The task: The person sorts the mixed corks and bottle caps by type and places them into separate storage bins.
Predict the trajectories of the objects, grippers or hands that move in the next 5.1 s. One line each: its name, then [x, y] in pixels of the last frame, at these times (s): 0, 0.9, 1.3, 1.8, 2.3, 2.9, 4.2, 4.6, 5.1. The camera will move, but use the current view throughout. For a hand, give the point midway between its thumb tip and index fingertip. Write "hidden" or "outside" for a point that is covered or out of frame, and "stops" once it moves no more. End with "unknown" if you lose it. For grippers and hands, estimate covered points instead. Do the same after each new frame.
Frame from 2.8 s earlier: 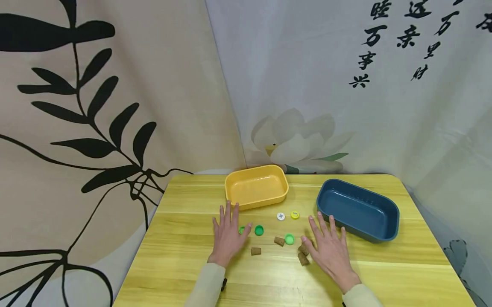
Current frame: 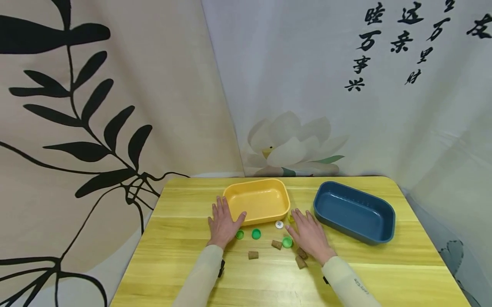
yellow bottle cap: [292, 220] [293, 223] [298, 227] [297, 223] [287, 212] [276, 206] [276, 212] stops
right hand: [285, 219] [289, 223] [293, 227] [292, 224] [282, 213] [270, 207] [280, 218] [284, 228] [283, 237]

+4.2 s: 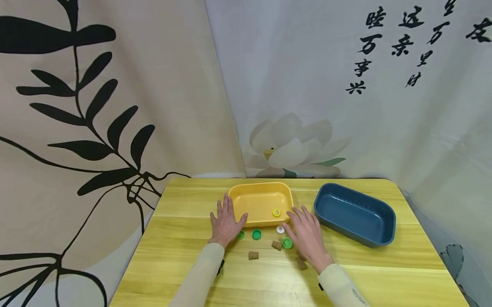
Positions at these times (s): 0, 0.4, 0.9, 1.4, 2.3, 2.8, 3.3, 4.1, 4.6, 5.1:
light green bottle cap: [288, 243] [288, 243] [288, 243] [288, 243] [287, 245] [289, 242] [288, 231] [273, 213] [266, 208] [268, 215]
right hand: [280, 219] [284, 229] [282, 238] [280, 241] [282, 246] [283, 241] [283, 231] [267, 213] [261, 208] [267, 208]

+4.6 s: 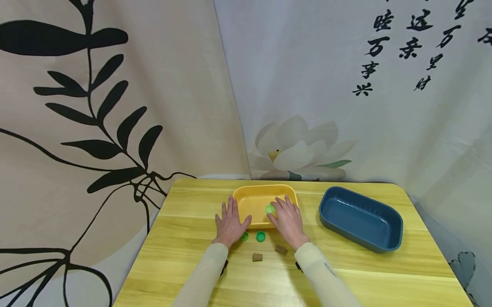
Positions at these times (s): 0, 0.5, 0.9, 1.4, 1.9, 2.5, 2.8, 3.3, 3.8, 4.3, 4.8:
green bottle cap: [244, 237] [244, 237] [244, 237] [244, 237] [244, 237] [244, 237] [247, 240] [250, 246] [250, 251] [244, 254] [242, 241]
right hand: [265, 210] [271, 209] [284, 216] unknown

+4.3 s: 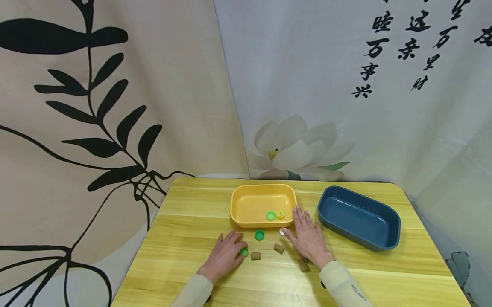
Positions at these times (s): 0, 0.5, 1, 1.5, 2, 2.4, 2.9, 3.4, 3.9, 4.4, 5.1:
blue storage bin: [359, 218] [359, 218] [359, 218] [359, 218] [359, 218] [359, 218] [359, 218] [359, 218] [359, 219] [353, 221] [340, 222]
green bottle cap: [244, 252] [241, 239] [252, 212] [255, 206] [258, 209] stops
left hand: [241, 252] [239, 238] [248, 212] [251, 207] [254, 209] [253, 205] [252, 212] [248, 222] [245, 233] [244, 239] [250, 252]

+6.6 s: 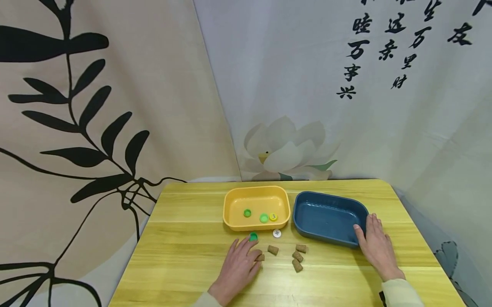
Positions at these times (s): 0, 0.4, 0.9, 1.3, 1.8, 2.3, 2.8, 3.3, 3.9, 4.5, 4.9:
brown cork: [260, 258] [275, 247] [304, 226] [311, 216] [314, 214] [311, 209] stops
left hand: [257, 258] [272, 247] [298, 226] [306, 215] [308, 214] [307, 208] [294, 216] [287, 239] [278, 252] [271, 248] [268, 251]

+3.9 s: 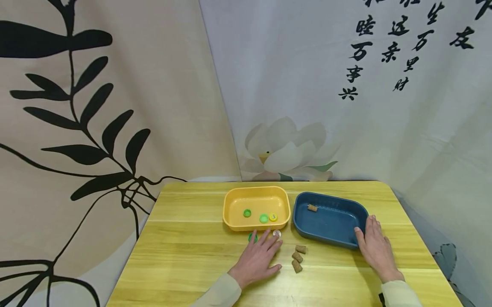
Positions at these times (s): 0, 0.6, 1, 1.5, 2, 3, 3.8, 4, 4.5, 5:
brown cork: hidden [277, 251] [275, 252] [277, 254] [284, 244] [312, 221] [320, 215] [317, 217] [313, 222] [313, 222]
left hand: [278, 252] [271, 249] [268, 252] [272, 251] [278, 244] [305, 221] [313, 214] [312, 216] [296, 212] [282, 222]

